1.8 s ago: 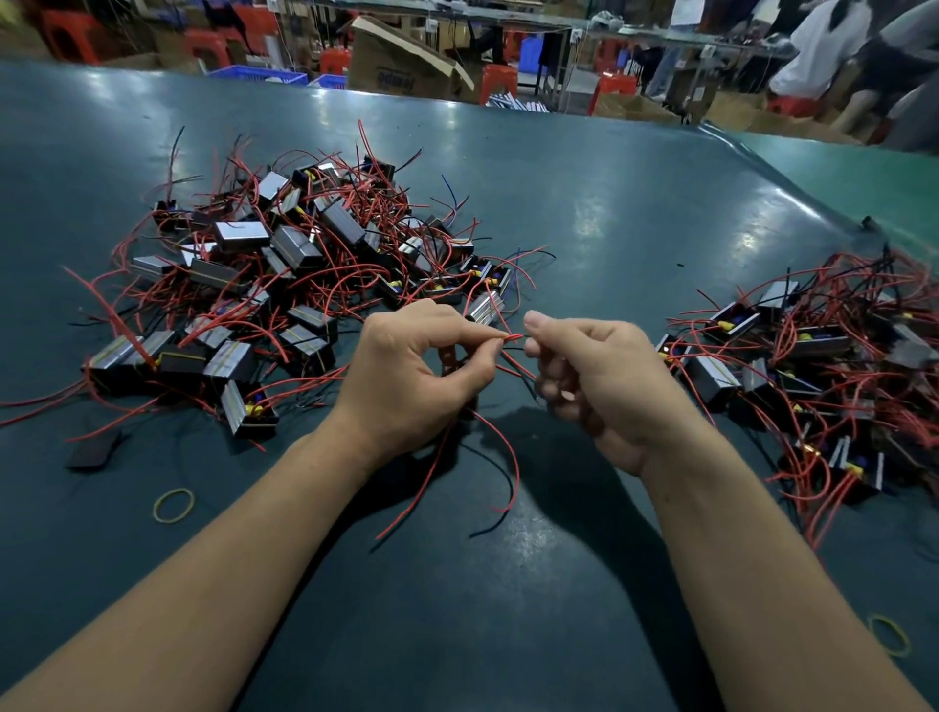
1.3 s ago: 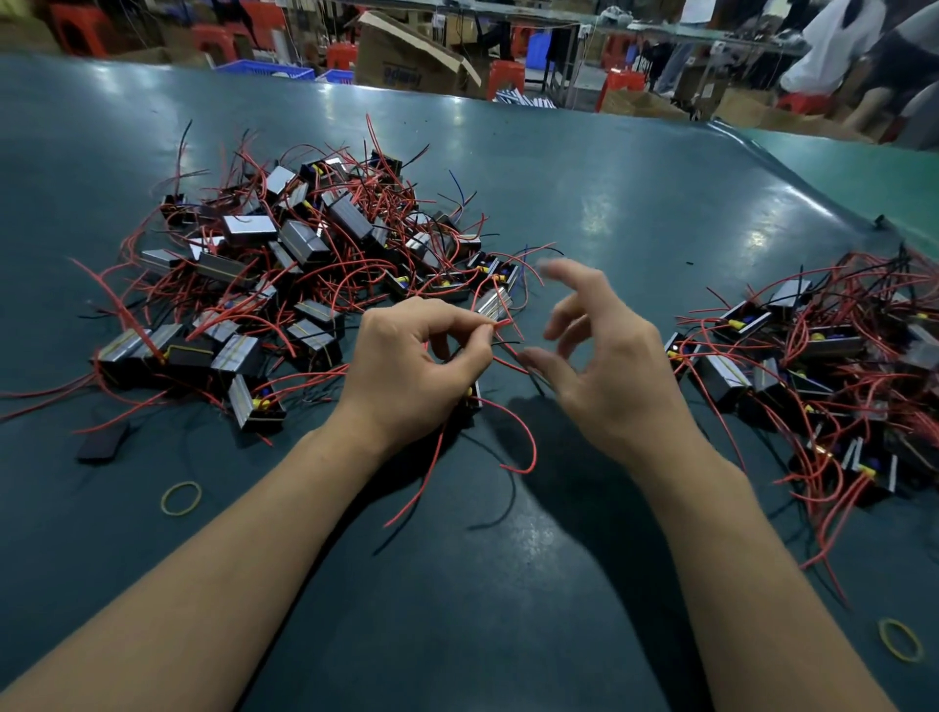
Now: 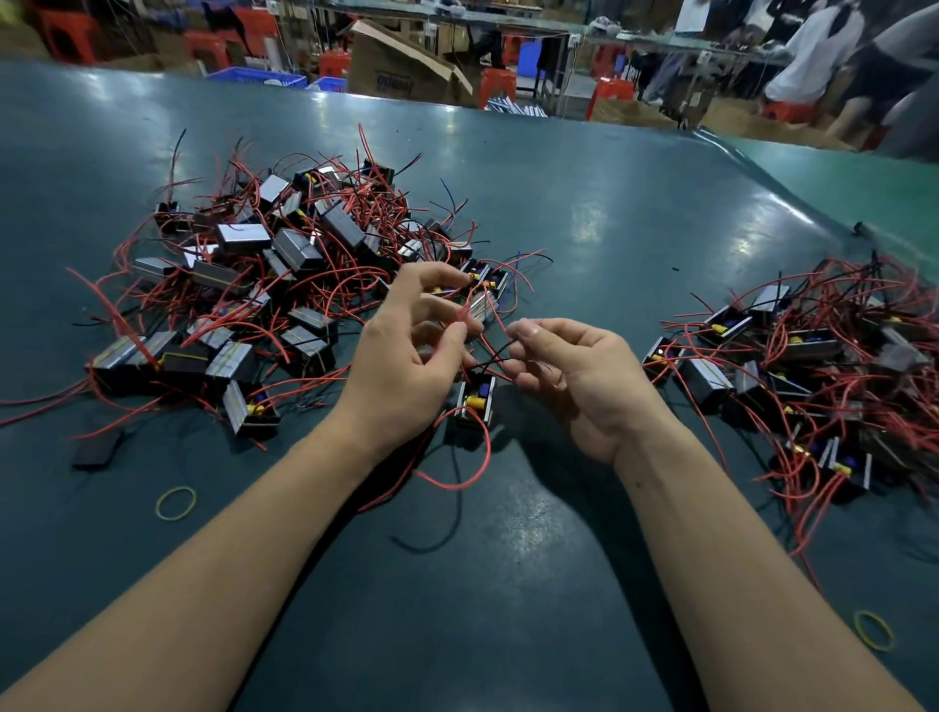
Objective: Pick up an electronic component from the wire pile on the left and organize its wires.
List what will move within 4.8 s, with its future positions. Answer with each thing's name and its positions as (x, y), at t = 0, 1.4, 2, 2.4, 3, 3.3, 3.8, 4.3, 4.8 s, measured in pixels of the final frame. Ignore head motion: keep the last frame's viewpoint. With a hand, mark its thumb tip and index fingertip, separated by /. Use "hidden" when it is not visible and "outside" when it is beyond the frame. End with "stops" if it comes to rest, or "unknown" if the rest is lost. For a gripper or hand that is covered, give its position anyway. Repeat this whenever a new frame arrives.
black module bunch with red and black wires: (472, 404) (449, 401) (449, 401) (448, 401) (454, 409) (454, 413) (446, 411) stops
left hand: (461, 329)/(470, 293) (491, 335)/(494, 330) (476, 328)/(479, 330) (468, 330)/(476, 329) (480, 341)/(494, 337) (479, 344)/(490, 340) (474, 338)/(485, 335) stops
right hand: (513, 327)/(510, 332) (512, 315)/(503, 328) (499, 334)/(500, 339) (496, 335)/(502, 345) (508, 330)/(508, 333) (505, 326)/(519, 364) (511, 335)/(511, 344) (515, 322)/(517, 365) (506, 335)/(502, 330)

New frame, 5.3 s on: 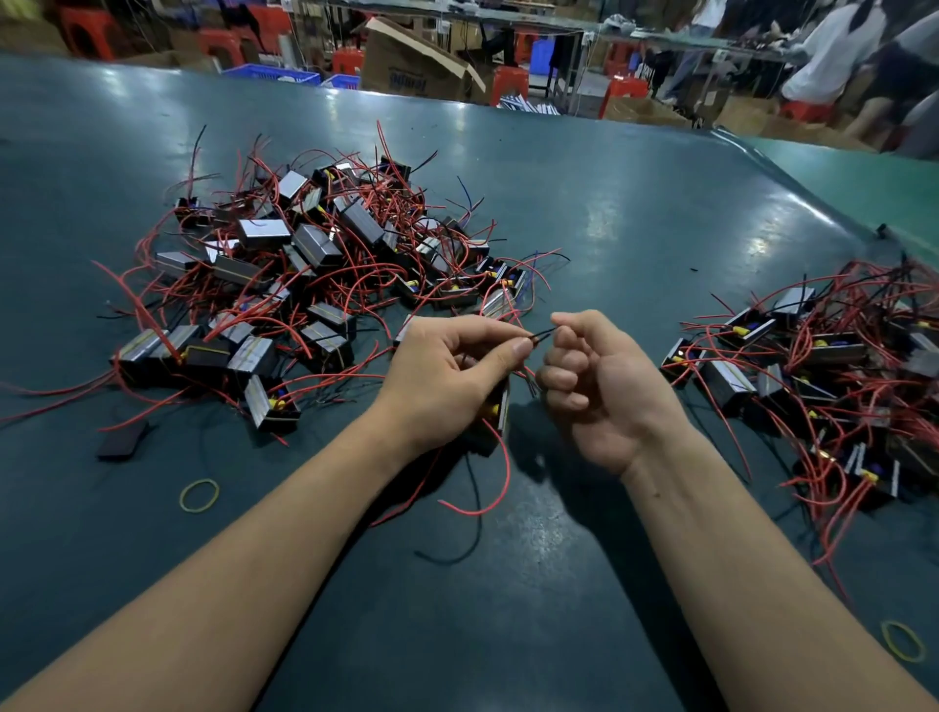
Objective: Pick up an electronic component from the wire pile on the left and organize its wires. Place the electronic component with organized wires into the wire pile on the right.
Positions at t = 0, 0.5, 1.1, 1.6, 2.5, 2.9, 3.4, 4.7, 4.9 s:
black module bunch with red and black wires: (489, 418) (497, 406) (613, 326) (692, 364) stops
black module with long red wires: (317, 247) (317, 247) (317, 247) (317, 247) (317, 247) (336, 262) (345, 264) (598, 385) (604, 384)
silver-sided black module with wires: hidden (420, 331) (420, 331) (420, 333) (443, 337) stops
left hand: (521, 349)/(532, 340) (409, 279)/(425, 269) (394, 273)/(404, 259) (427, 319)/(428, 304) (321, 292)/(292, 214) (353, 276)/(331, 263) (361, 270)/(330, 225) (374, 306)/(328, 263) (357, 281)/(319, 274)
right hand: (549, 319)/(568, 339) (520, 314)/(519, 356) (588, 328)/(595, 292) (540, 333)/(555, 305) (560, 322)/(538, 316) (531, 334)/(510, 332) (522, 332)/(502, 328) (575, 353)/(557, 337) (594, 303)/(558, 343)

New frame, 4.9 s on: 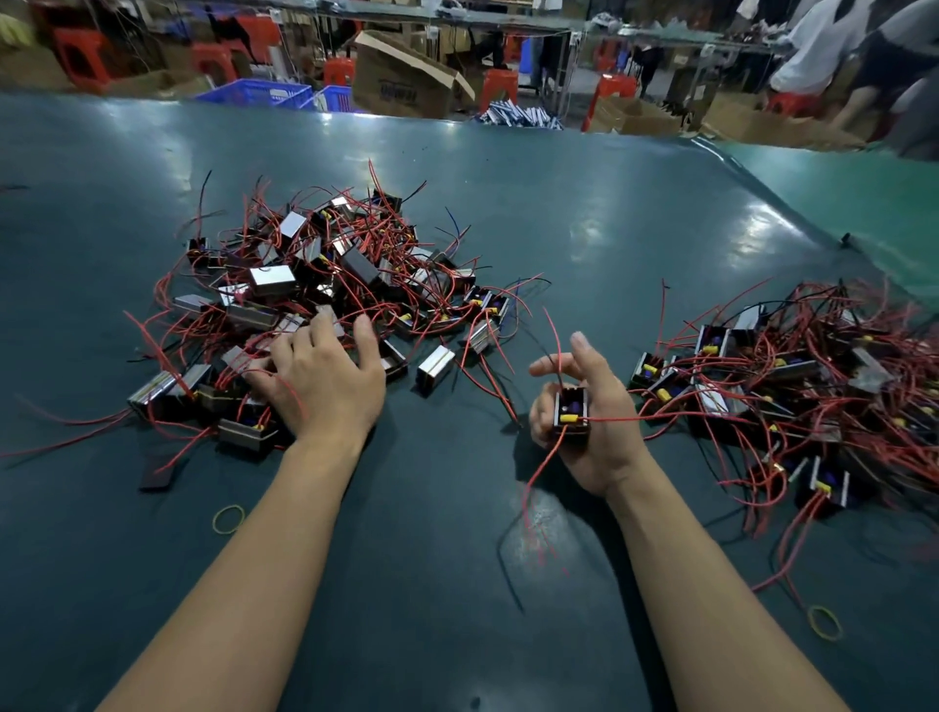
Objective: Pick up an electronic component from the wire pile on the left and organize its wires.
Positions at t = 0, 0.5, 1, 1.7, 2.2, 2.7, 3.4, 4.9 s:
black module with long red wires: (572, 411) (574, 410) (570, 407) (545, 418) (524, 447) (517, 453) (520, 455) (557, 482)
black module with red and black wires: (359, 266) (359, 266) (359, 266) (359, 266) (359, 266) (359, 266) (381, 273) (545, 451)
black module with yellow capacitor and wires: hidden (334, 337) (340, 310) (468, 448) (467, 442) (426, 412) (345, 380) hidden
left hand: (356, 321)/(322, 314) (350, 341)/(310, 324) (348, 321)/(328, 302) (414, 442)/(476, 414) (457, 406)/(449, 395) (427, 375)/(427, 371) (379, 276)/(365, 240) (408, 328)/(413, 323)
right hand: (563, 339)/(533, 373) (547, 355)/(534, 377) (547, 351)/(537, 377) (531, 379)/(526, 354) (541, 357)/(532, 350) (539, 357)/(535, 353) (539, 364)/(535, 362) (540, 372)/(528, 387)

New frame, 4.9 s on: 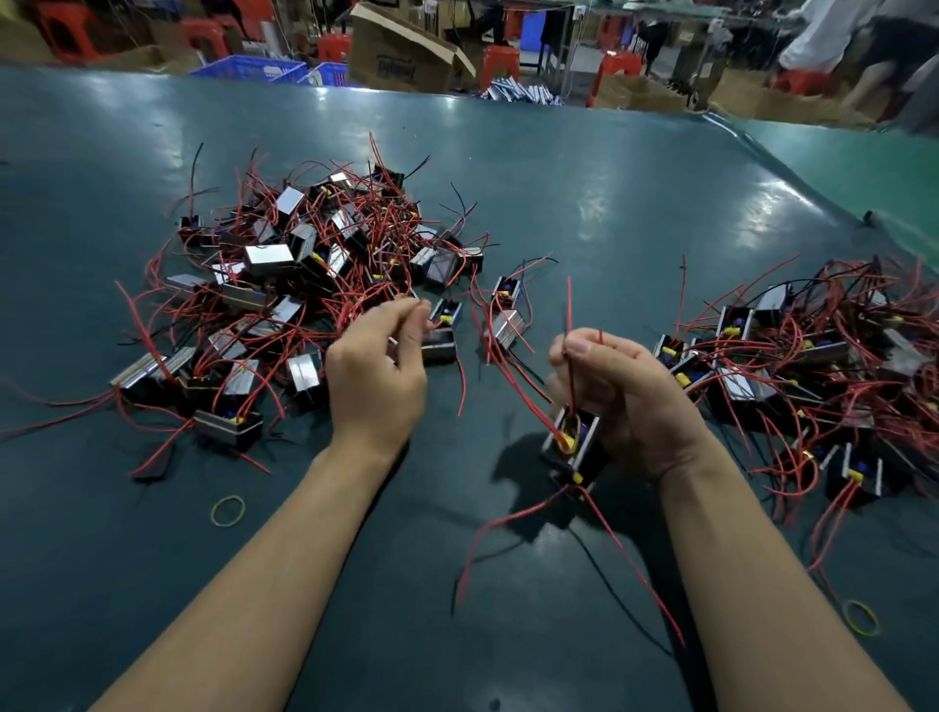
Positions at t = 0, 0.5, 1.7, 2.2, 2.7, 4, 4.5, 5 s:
black module with long red wires: (582, 470) (547, 508) (516, 476) (486, 469) (484, 461) (485, 451) (484, 451) (481, 457)
black module with red and black wires: (568, 437) (486, 476) (481, 476) (454, 472) (453, 463) (455, 458) (455, 459) (453, 468)
left hand: (417, 307)/(422, 302) (501, 343)/(509, 331) (501, 362)/(509, 365) (502, 358)/(506, 367) (500, 354)/(501, 356) (493, 345)/(497, 348) (493, 351)/(501, 344) (499, 366)/(504, 361)
right hand: (561, 353)/(549, 369) (493, 390)/(490, 399) (520, 352)/(531, 350) (522, 349)/(521, 354) (512, 351)/(515, 340) (509, 352)/(507, 330) (523, 340)/(520, 337) (524, 347)/(520, 341)

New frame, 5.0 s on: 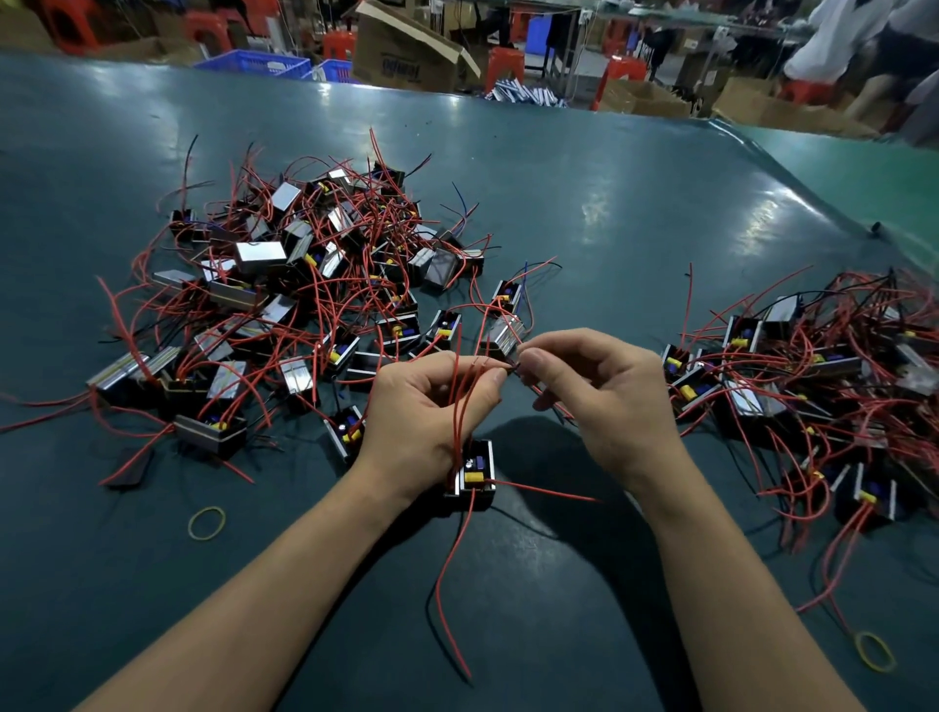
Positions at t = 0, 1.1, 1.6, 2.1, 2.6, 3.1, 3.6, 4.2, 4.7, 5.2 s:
left hand: (497, 374)/(502, 369) (507, 373)/(512, 373) (481, 354)/(488, 360) (480, 354)/(484, 362) (500, 374)/(503, 379) (489, 363)/(493, 369) (504, 378)/(506, 382) (427, 353)/(450, 368) (488, 366)/(494, 374) (493, 376)/(496, 349)
right hand: (523, 356)/(519, 349) (521, 353)/(528, 382) (509, 350)/(508, 361) (521, 354)/(518, 348) (527, 365)/(531, 392) (503, 362)/(514, 370) (523, 369)/(523, 404) (498, 375)/(495, 370) (515, 362)/(508, 357) (520, 351)/(519, 347)

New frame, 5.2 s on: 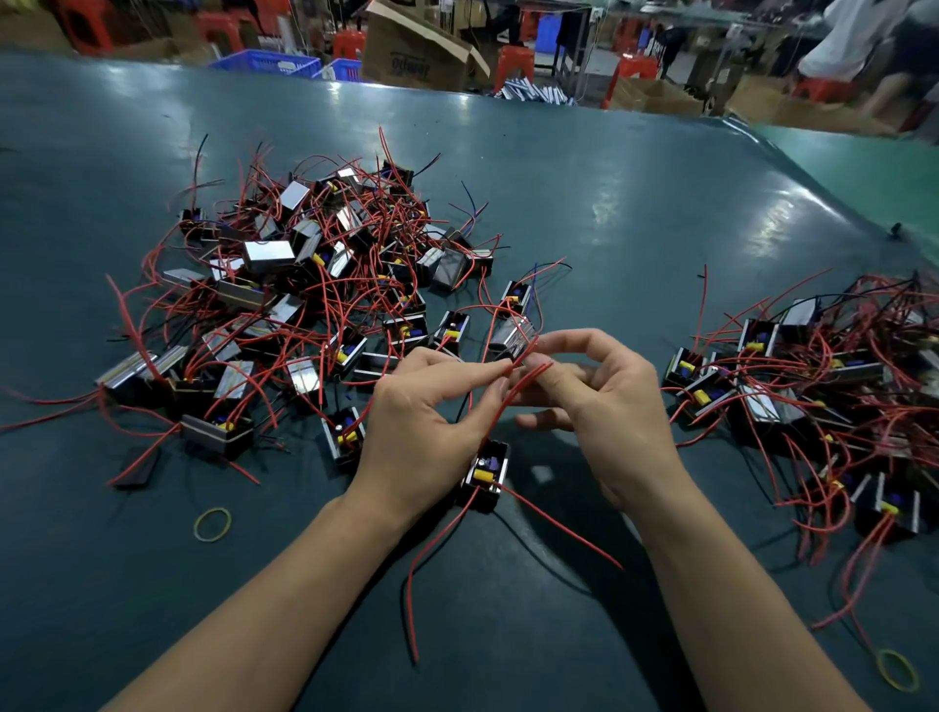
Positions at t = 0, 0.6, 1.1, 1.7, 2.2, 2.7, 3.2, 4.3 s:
black module with long red wires: (486, 471) (483, 479) (482, 479) (479, 479) (475, 479) (470, 490) (465, 502) (464, 503)
left hand: (504, 379)/(506, 352) (519, 368)/(516, 372) (511, 372)/(507, 384) (500, 369)/(507, 363) (504, 372)/(507, 368) (507, 391)/(508, 389) (509, 399)/(506, 402) (498, 393)/(495, 396)
right hand: (531, 354)/(530, 350) (534, 355)/(537, 364) (543, 351)/(537, 373) (538, 360)/(537, 364) (535, 360)/(536, 358) (531, 365)/(529, 361) (531, 378)/(541, 391) (537, 380)/(528, 388)

